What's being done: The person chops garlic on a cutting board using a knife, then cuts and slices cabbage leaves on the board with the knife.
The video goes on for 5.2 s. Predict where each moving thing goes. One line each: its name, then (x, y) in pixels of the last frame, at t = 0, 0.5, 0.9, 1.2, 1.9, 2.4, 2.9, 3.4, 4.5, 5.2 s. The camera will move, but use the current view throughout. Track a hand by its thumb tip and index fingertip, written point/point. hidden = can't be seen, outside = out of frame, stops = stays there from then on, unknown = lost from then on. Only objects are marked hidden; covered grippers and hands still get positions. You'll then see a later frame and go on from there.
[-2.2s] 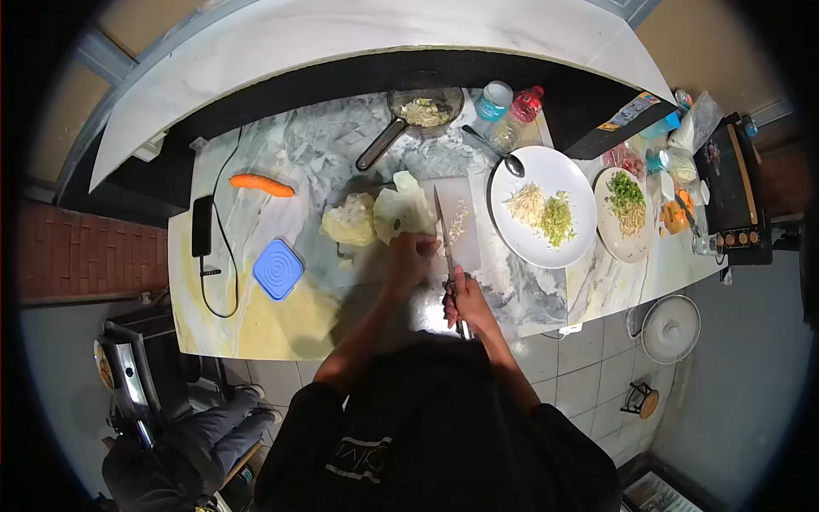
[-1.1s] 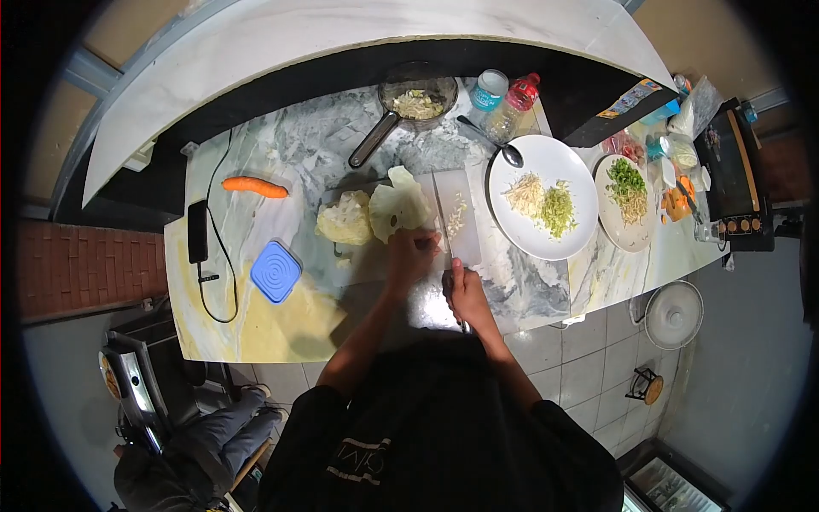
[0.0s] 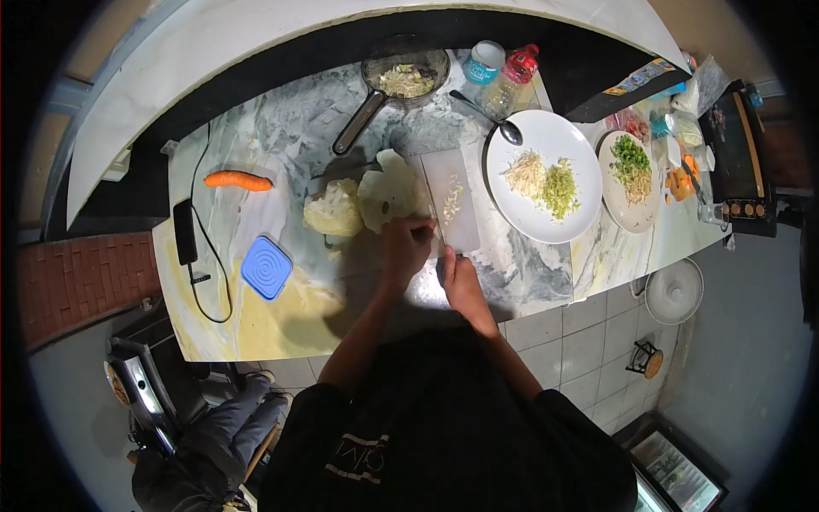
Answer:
left hand: (435, 225)/(432, 223) (429, 228)/(430, 222) (430, 226)/(431, 222) (433, 222)/(430, 221) (433, 220)/(428, 219) (429, 220)/(426, 216) (428, 225)/(427, 222) (380, 251)/(380, 242) (369, 253)/(366, 243) (387, 247)/(399, 235)
right hand: (445, 248)/(445, 272) (445, 245)/(448, 270) (447, 247)/(444, 281) (449, 257)/(451, 278) (451, 261)/(447, 290) (449, 253)/(451, 273) (445, 251)/(447, 269) (464, 244)/(461, 280) (456, 251)/(447, 281) (458, 251)/(455, 288)

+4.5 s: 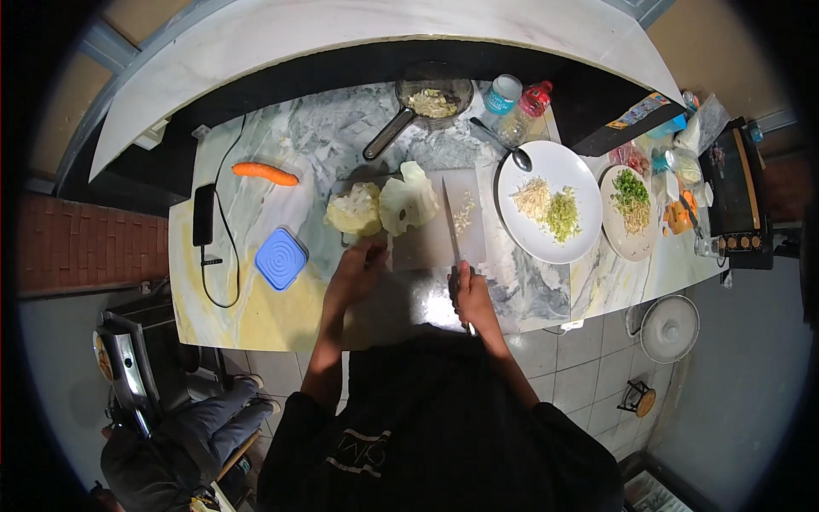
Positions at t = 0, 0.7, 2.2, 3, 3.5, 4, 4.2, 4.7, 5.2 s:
small pale cabbage strip: (389, 250) (409, 245) (334, 235) (327, 253) (327, 248) (327, 250) (328, 251) (319, 246) (349, 254)
left hand: (383, 254)/(381, 245) (403, 247)/(415, 239) (354, 243)/(348, 244) (340, 258)/(331, 269) (338, 251)/(329, 267) (338, 252)/(328, 262) (339, 255)/(326, 270) (336, 247)/(332, 242) (413, 244)/(423, 251)
right hand: (465, 261)/(453, 290) (466, 261)/(460, 297) (474, 259)/(469, 297) stops

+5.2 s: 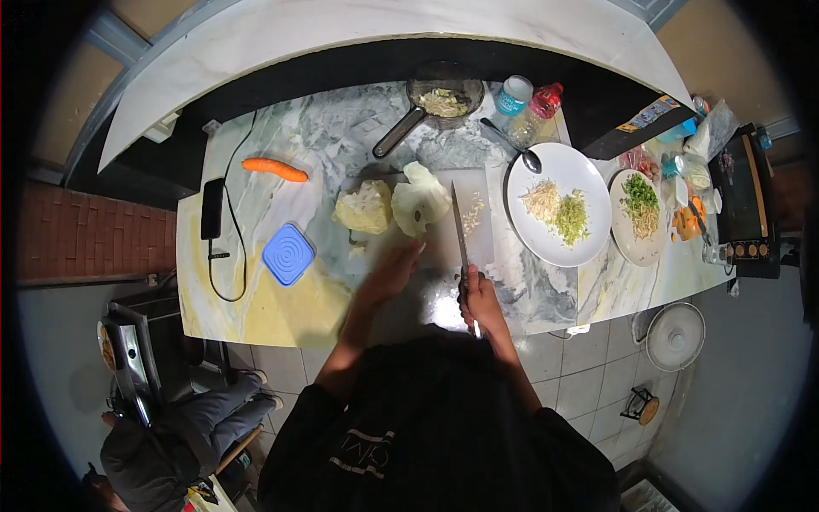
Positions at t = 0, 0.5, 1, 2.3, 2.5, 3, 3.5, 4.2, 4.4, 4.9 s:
left hand: (420, 242)/(430, 250) (446, 238)/(445, 243) (460, 231)/(448, 225) (452, 234)/(449, 227) stops
right hand: (472, 265)/(462, 293) (469, 260)/(462, 293) (473, 264)/(466, 297) (471, 261)/(465, 294) (475, 261)/(465, 292) (466, 261)/(462, 294) (465, 261)/(458, 287) (463, 260)/(457, 286) (463, 258)/(458, 285) (461, 250)/(457, 276)

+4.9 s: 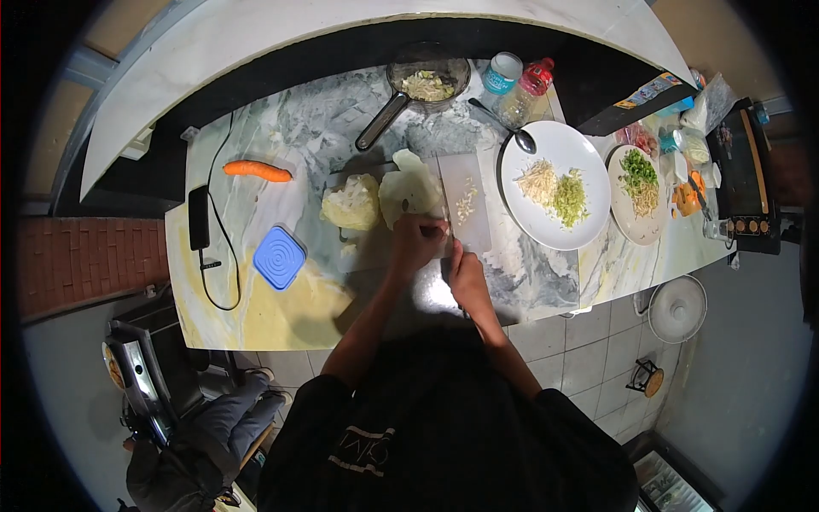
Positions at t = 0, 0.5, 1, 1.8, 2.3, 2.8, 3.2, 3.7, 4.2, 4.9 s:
right hand: (457, 241)/(454, 266) (459, 245)/(458, 274) (458, 247)/(458, 271) (458, 246)/(456, 274) (455, 246)/(453, 275) (453, 261)/(463, 267) (450, 257)/(463, 264) (450, 253)/(461, 260) (450, 254)/(462, 262) (455, 264)/(465, 268)

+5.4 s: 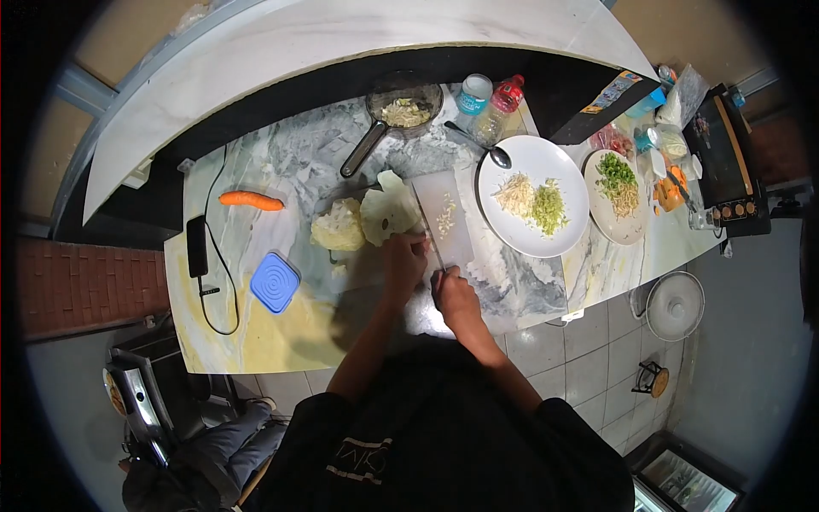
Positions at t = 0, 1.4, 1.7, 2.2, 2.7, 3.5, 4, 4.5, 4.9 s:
kitchen knife with black handle: (436, 256) (443, 267) (441, 257) (440, 252) (437, 248) (445, 246) (447, 256) (447, 259) (454, 250)
right hand: (439, 273)/(451, 280) (448, 293)/(462, 295) (443, 276)/(456, 281) (443, 271)/(455, 275) (442, 276)/(457, 279) (450, 273)/(466, 278) (454, 276)/(467, 275) (454, 280)/(468, 277) (461, 277)/(476, 279)

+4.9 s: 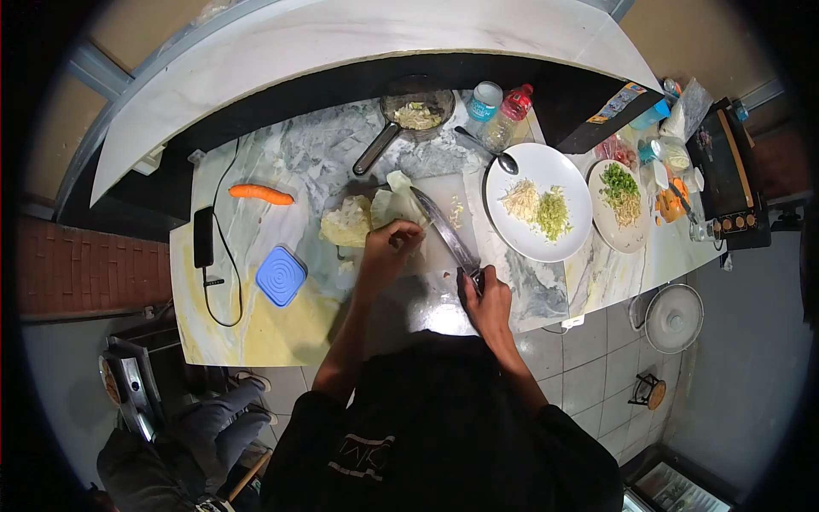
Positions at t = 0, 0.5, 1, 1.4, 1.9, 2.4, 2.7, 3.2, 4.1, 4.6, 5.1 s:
kitchen knife with black handle: (461, 251) (473, 255) (461, 262) (460, 264) (458, 264) (463, 262) (465, 260) (462, 262) (468, 262) (464, 268) (460, 267)
right hand: (466, 277)/(481, 280) (481, 284)/(485, 269) (480, 309)/(474, 266) (480, 312)/(471, 268) (481, 311)/(470, 266) (488, 309)/(475, 265) (489, 307)/(478, 264) (485, 312)/(477, 269) (493, 309)/(482, 266) (486, 315)/(478, 272) (486, 316)/(476, 271)

